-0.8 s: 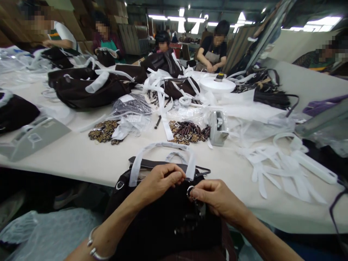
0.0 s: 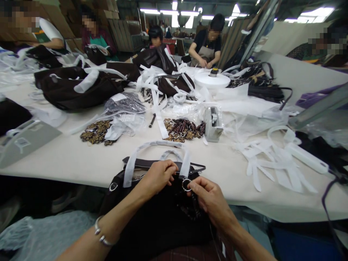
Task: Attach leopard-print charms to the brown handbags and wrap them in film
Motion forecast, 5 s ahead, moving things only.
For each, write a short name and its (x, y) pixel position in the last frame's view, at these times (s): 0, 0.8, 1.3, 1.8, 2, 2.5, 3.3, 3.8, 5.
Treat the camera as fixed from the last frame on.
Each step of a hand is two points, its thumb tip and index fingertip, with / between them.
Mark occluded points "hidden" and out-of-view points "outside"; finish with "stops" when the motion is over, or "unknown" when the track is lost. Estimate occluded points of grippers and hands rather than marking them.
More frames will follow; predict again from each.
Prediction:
leopard-print flower charm with ring and tassels: (191, 203) (191, 196) (189, 196) (190, 196) (190, 199) (190, 198) (187, 197) stops
brown handbag with white-wrapped handles: (163, 216) (161, 209) (158, 211) stops
thin clear plastic tag string: (213, 236) (218, 231) (207, 227) (207, 227) (209, 229) (206, 228) (204, 229) (204, 229) (198, 224)
left hand: (176, 169)/(178, 173) (185, 175)/(183, 175) (180, 181)/(181, 182) (180, 178)/(180, 180) (181, 178)/(181, 178) (181, 179)/(181, 184) (174, 163)/(172, 166) (186, 177)/(182, 175) (184, 179)/(184, 179)
right hand: (190, 182)/(190, 191) (195, 178)/(192, 184) (189, 175)/(194, 185) (188, 175)/(193, 185) (187, 177)/(193, 186) (186, 175)/(193, 185) (187, 174)/(191, 182) (187, 173)/(192, 182) (188, 171)/(191, 178)

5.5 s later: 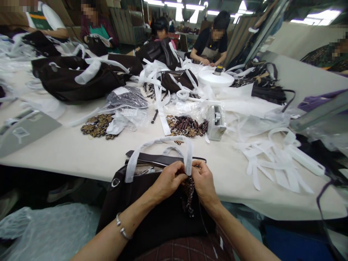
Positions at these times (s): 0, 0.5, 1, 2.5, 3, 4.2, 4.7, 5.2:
leopard-print flower charm with ring and tassels: (188, 190) (185, 188) (185, 189) (186, 184) (181, 190) (182, 191) (184, 189) (184, 189)
thin clear plastic tag string: (201, 216) (192, 218) (188, 217) (199, 225) (191, 195) (189, 190) hidden hidden
left hand: (185, 176)/(187, 176) (184, 177)/(186, 174) (186, 177)/(185, 175) (187, 187)/(188, 181) (179, 194)/(179, 208) (180, 190)/(178, 188) (182, 191)/(184, 188) (181, 189)/(185, 187)
right hand: (188, 166)/(190, 166) (191, 165)/(193, 165) (191, 165)/(192, 165) (200, 175)/(196, 176) (196, 196)/(192, 198) (195, 190)/(195, 198) (195, 186)/(194, 194) (194, 186)/(195, 195)

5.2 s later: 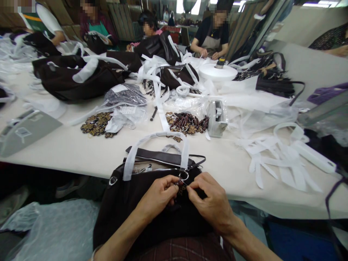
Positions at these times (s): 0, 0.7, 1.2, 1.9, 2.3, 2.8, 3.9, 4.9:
left hand: (178, 188)/(183, 185) (177, 176)/(181, 183) (177, 181)/(176, 189) (182, 183)/(181, 183) (177, 181)/(182, 182) (177, 181)/(183, 183) (178, 172)/(178, 175) (178, 175)/(182, 177)
right hand: (192, 185)/(192, 193) (190, 183)/(190, 190) (190, 186)/(187, 178) (190, 184)/(188, 189) (187, 189)/(188, 196) (185, 183)/(185, 191) (185, 183)/(184, 183) (188, 177)/(186, 175)

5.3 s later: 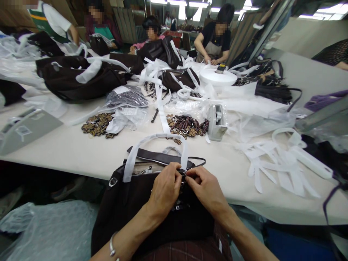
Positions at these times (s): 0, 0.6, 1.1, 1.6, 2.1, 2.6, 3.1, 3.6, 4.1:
leopard-print flower charm with ring and tassels: (182, 188) (183, 187) (182, 188) (186, 183) (188, 183) (187, 181) (189, 182) hidden hidden
thin clear plastic tag string: hidden hidden hidden hidden (201, 179) (192, 176) hidden hidden hidden
left hand: (177, 175)/(180, 169) (183, 175)/(186, 170) (183, 175)/(185, 172) (189, 172)/(192, 176) (192, 177)/(192, 184) (189, 172)/(188, 178) (189, 175)/(191, 180) (188, 176)/(192, 180) (189, 178)/(191, 185)
right hand: (189, 177)/(186, 175) (188, 174)/(185, 175) (188, 173)/(187, 176) (195, 176)/(193, 177) (207, 179)/(205, 181) (196, 173)/(194, 169) (194, 174)/(189, 174) (193, 174)/(189, 175) (193, 177)/(194, 179)

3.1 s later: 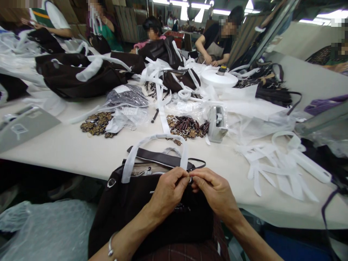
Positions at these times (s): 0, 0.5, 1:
right hand: (194, 177)/(189, 176) (193, 177)/(189, 177) (194, 179)/(194, 182)

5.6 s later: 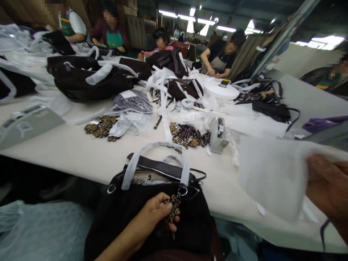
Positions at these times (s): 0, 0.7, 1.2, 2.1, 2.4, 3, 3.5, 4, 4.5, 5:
leopard-print flower charm with ring and tassels: (175, 207) (168, 196) (171, 200) (170, 207) (171, 206) (176, 215) (172, 217) (165, 216) hidden hidden
white film sheet: (275, 176) (163, 247) (154, 250) (166, 240) (167, 241) (171, 241) (161, 242) (151, 241) (167, 223) (169, 223)
left hand: (174, 201)/(173, 207) (173, 190)/(169, 194) (176, 192)/(174, 191) (167, 211)/(173, 189) (172, 209)/(175, 190) (167, 222)/(176, 199) (159, 211)/(161, 194) (159, 212)/(159, 208) (165, 223)/(174, 205) (167, 229)/(176, 212)
right hand: (276, 166)/(262, 166) (175, 216)/(168, 205) (167, 217)/(163, 214) (180, 206)/(174, 195) (180, 198)/(175, 195) (181, 200)/(176, 197) (176, 201)/(171, 196) (173, 201)/(168, 195) (171, 208)/(173, 205) (177, 207)/(174, 203)

